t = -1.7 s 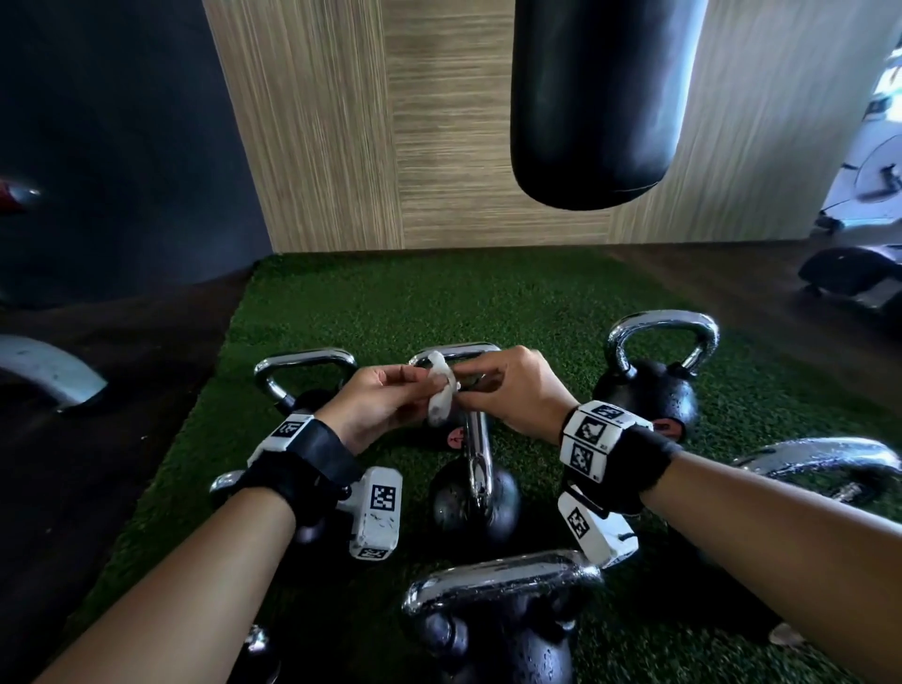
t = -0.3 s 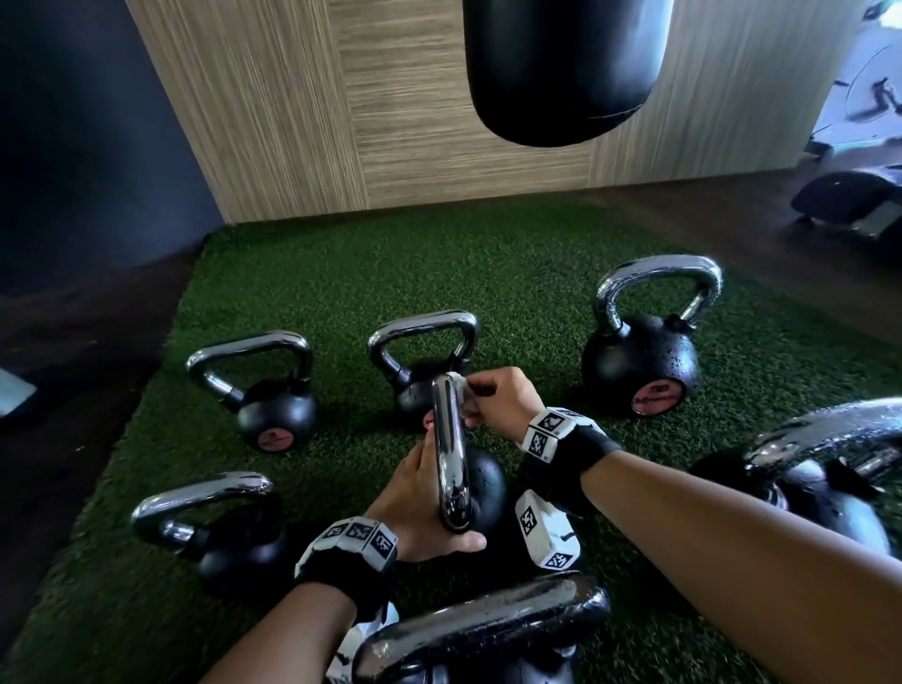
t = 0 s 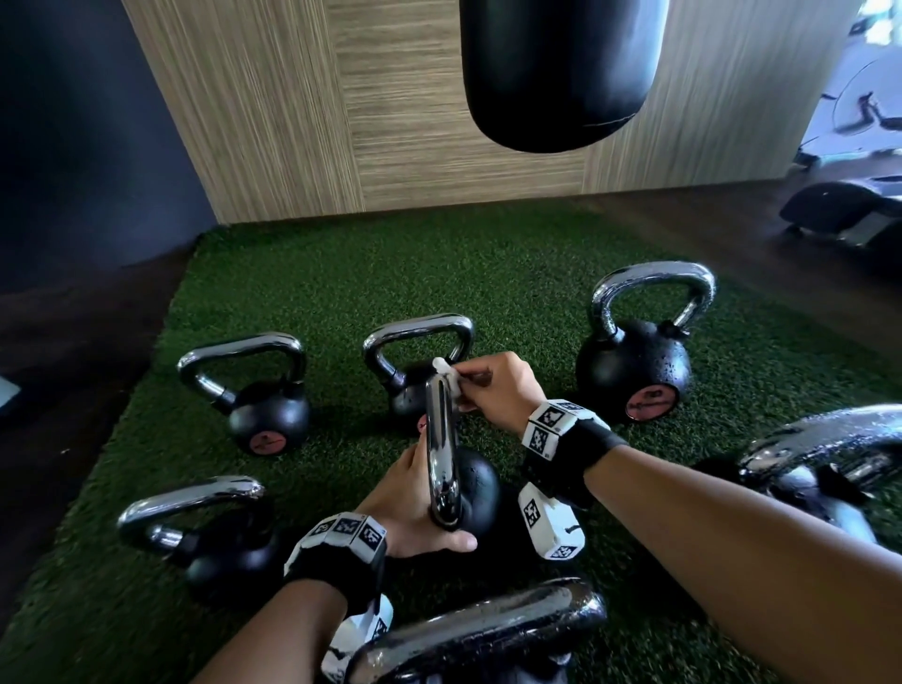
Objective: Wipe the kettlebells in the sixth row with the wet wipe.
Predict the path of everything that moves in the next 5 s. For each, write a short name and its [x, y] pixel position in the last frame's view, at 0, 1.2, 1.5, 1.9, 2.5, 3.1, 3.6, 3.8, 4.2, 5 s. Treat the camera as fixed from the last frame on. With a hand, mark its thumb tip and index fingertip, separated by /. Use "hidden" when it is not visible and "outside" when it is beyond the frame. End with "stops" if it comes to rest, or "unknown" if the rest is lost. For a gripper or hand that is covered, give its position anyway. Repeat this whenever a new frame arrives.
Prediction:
white wet wipe: [448, 378] [455, 480] [460, 490] [421, 500] [454, 471] [457, 413] [430, 408] [426, 412] [459, 410] [499, 400]
left hand: [475, 541]/[440, 431] [466, 525]/[466, 479] [472, 538]/[476, 483] [466, 553]/[453, 476] [466, 552]/[448, 441] [468, 553]/[441, 440] [467, 552]/[442, 442] [470, 551]/[444, 445] [473, 565]/[460, 450] [400, 482]/[455, 414]
right hand: [458, 385]/[446, 378] [466, 476]/[466, 463] [467, 478]/[449, 476] [470, 494]/[441, 504] [445, 473]/[426, 466] [451, 422]/[457, 419] [455, 403]/[461, 410] [450, 404]/[459, 418] [464, 414]/[466, 418] [496, 419]/[505, 419]

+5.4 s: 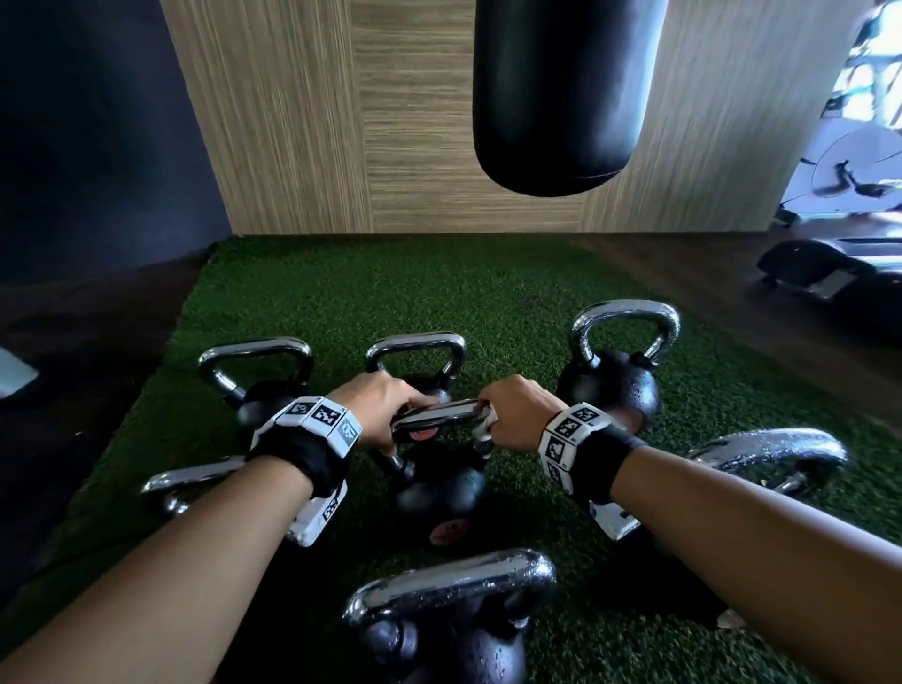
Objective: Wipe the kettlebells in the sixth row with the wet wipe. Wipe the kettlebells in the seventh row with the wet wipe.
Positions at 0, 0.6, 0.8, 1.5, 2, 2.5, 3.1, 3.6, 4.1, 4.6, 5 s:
white wet wipe: [489, 416] [508, 498] [509, 528] [465, 576] [499, 573] [560, 590] [545, 620] [491, 503] [465, 523] [503, 562] [413, 566]
medium black kettlebell with chrome handle: [454, 630] [442, 652] [446, 649] [430, 673] [431, 673] [436, 678] outside outside stops
left hand: [395, 451]/[444, 398] outside/[396, 624] outside/[412, 654] outside/[444, 597] outside/[440, 592] outside/[443, 585] outside/[417, 601] [417, 507]/[431, 491] [468, 528]/[473, 502] [480, 583]/[481, 550] [396, 588]/[396, 564]
right hand: [489, 426]/[488, 422] [517, 519]/[495, 491] [516, 530]/[481, 514] [459, 570]/[460, 567] [529, 573]/[520, 579] [568, 577]/[573, 591] [558, 610]/[554, 618] [506, 506]/[522, 520] [469, 561]/[481, 458] [505, 664]/[498, 602] [490, 645]/[493, 591]

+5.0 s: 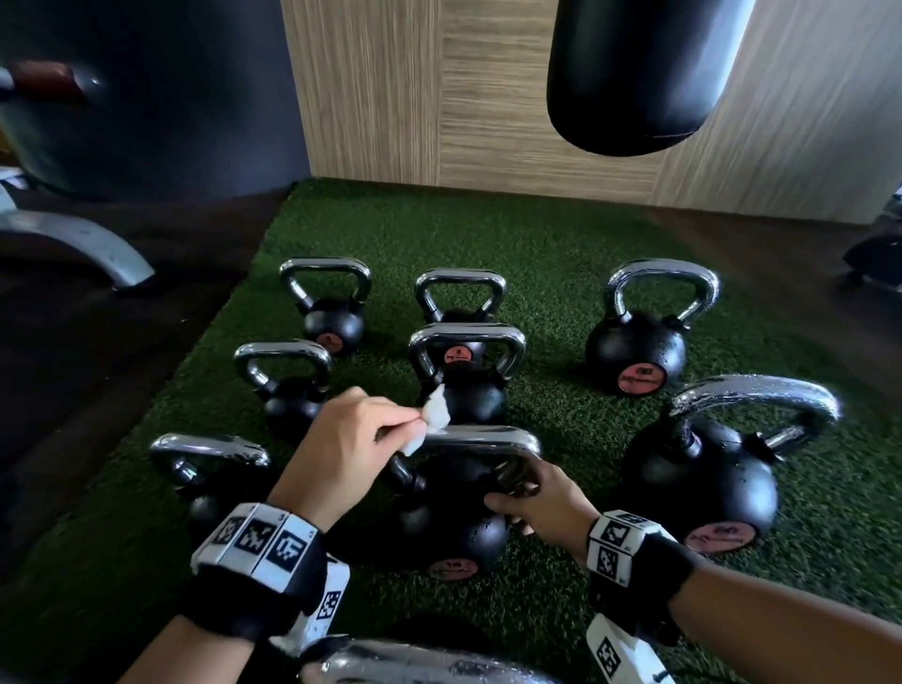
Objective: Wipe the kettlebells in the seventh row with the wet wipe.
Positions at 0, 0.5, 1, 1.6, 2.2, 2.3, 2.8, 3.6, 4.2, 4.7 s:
white wet wipe: [430, 417] [367, 449] [387, 502] [452, 410] [466, 379] [471, 379] [468, 390] [416, 507] [415, 528] [440, 414]
medium black kettlebell with chrome handle: [455, 503] [454, 502] [452, 502] [465, 483] stops
left hand: [415, 428]/[417, 415] [363, 453]/[373, 445] [395, 493]/[396, 491] [455, 424]/[451, 425] [470, 398]/[474, 391] [469, 397]/[475, 387] [456, 399]/[463, 389] [416, 502]/[431, 500] [418, 504]/[425, 500] [429, 406]/[435, 394]
right hand: [482, 501]/[492, 470] [484, 503]/[496, 471] [495, 517]/[489, 474] [497, 528]/[471, 521] [465, 481]/[493, 453] [465, 482]/[491, 455] [467, 482]/[489, 455] [476, 487]/[493, 453] [483, 473]/[499, 448] [444, 426]/[427, 379]

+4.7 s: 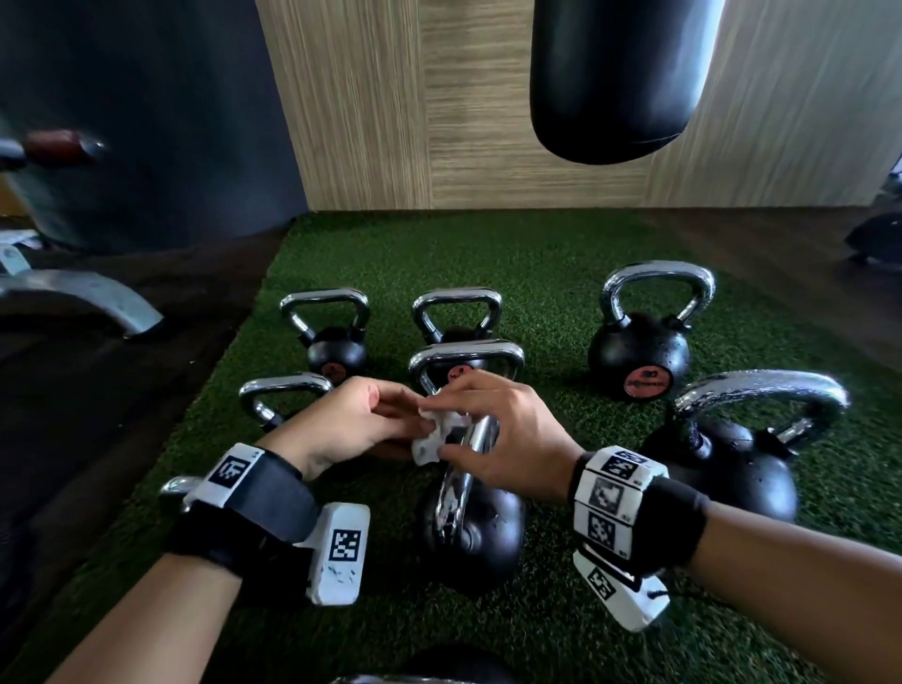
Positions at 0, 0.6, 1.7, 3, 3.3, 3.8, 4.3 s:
white wet wipe: [438, 436] [513, 417] [500, 394] [460, 484] [459, 494] [458, 524] [455, 521]
medium black kettlebell with chrome handle: [469, 511] [469, 511] [475, 500] [470, 476] [470, 478] [466, 496] [469, 499]
left hand: [427, 428]/[432, 416] [446, 535]/[450, 450] [470, 574]/[470, 482] [456, 543]/[486, 520] [476, 543]/[482, 519] [460, 568]/[469, 488] [458, 570]/[466, 505]
right hand: [442, 448]/[422, 401] [510, 423]/[514, 398] [500, 405]/[492, 388] [451, 499]/[469, 477] [451, 508]/[466, 488] [468, 521]/[453, 510] [460, 517]/[447, 515]

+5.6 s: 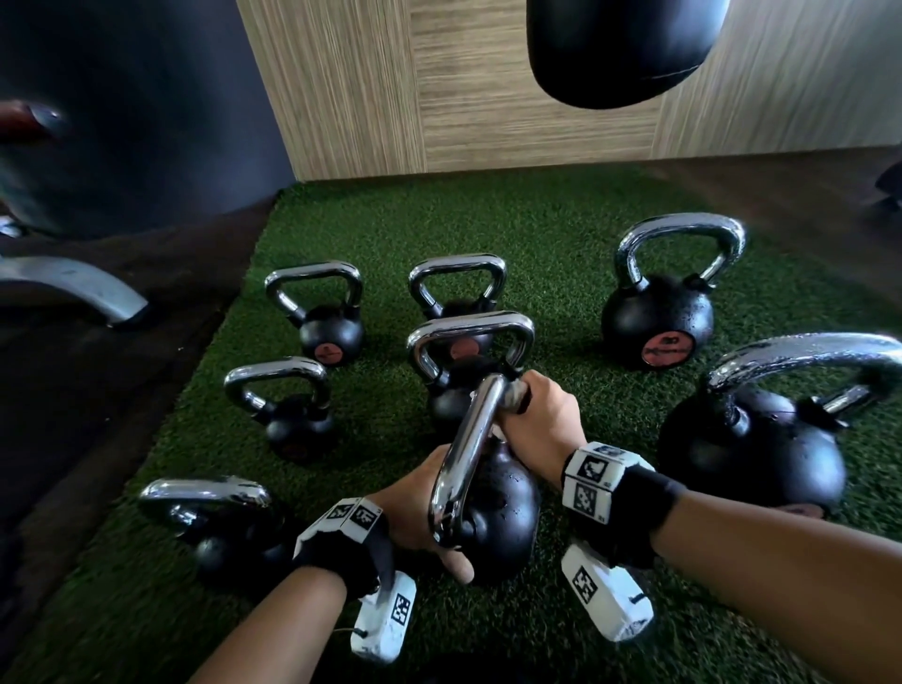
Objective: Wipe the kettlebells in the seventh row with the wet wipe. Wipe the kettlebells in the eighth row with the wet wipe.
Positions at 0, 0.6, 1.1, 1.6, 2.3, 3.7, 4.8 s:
white wet wipe: [514, 396] [508, 428] [507, 397] [539, 440] [554, 433] outside outside
medium black kettlebell with chrome handle: [482, 491] [484, 490] [482, 491] [487, 497] [483, 504] [466, 521] [466, 521]
left hand: [482, 562]/[469, 484] [473, 582]/[502, 462] [494, 536]/[478, 433] [421, 460]/[487, 405] [423, 471]/[464, 383] outside outside
right hand: [499, 408]/[511, 408] [483, 438]/[502, 439] [504, 406]/[475, 375] [547, 451]/[550, 439] [574, 445]/[562, 443] outside outside

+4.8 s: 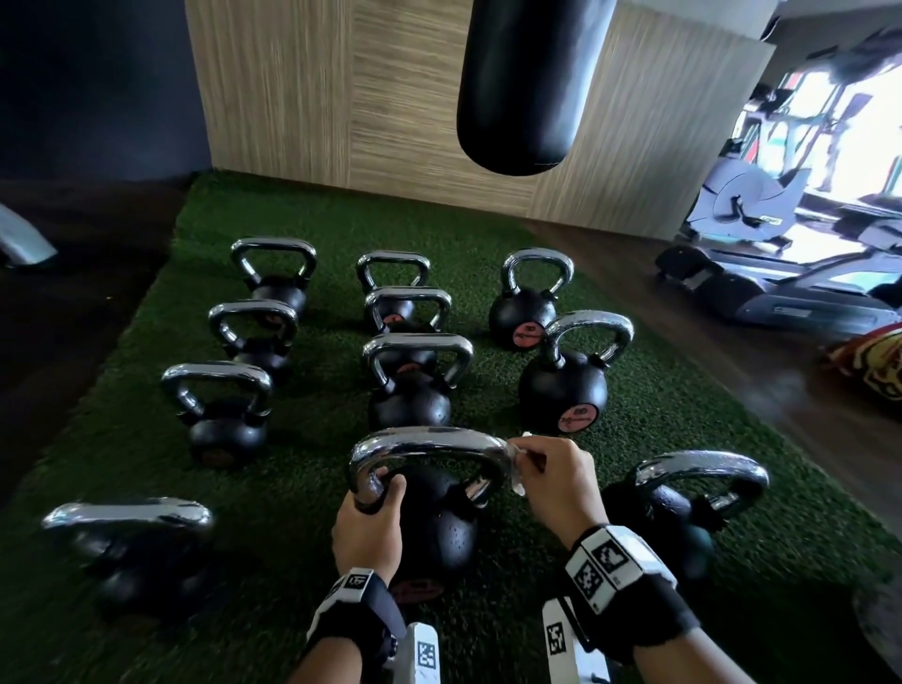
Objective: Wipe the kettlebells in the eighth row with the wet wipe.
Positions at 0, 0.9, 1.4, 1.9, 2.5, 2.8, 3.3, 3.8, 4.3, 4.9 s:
white wet wipe: [517, 467] [492, 514] [527, 439] [456, 421] [479, 411] [437, 410] [351, 426] [340, 479] [401, 430] [416, 406]
large black kettlebell with chrome handle: [424, 513] [422, 513] [443, 524] [443, 524] [427, 513] [421, 514] [420, 513] [419, 515] [431, 513] [420, 512]
left hand: [391, 475]/[382, 494] [394, 475]/[390, 477] [323, 445]/[330, 427] [439, 404]/[454, 414] [470, 422]/[468, 411] [423, 427]/[425, 415] [341, 452]/[343, 436] [362, 491]/[369, 487] [412, 440]/[407, 433] [428, 420]/[433, 408]
right hand: [521, 454]/[504, 446] [504, 507]/[501, 497] [530, 445]/[531, 432] [448, 428]/[479, 391] [464, 515]/[468, 482] [450, 511]/[463, 491] [451, 513]/[466, 491] [452, 521]/[460, 485] [466, 571]/[457, 557] [416, 514]/[452, 465]

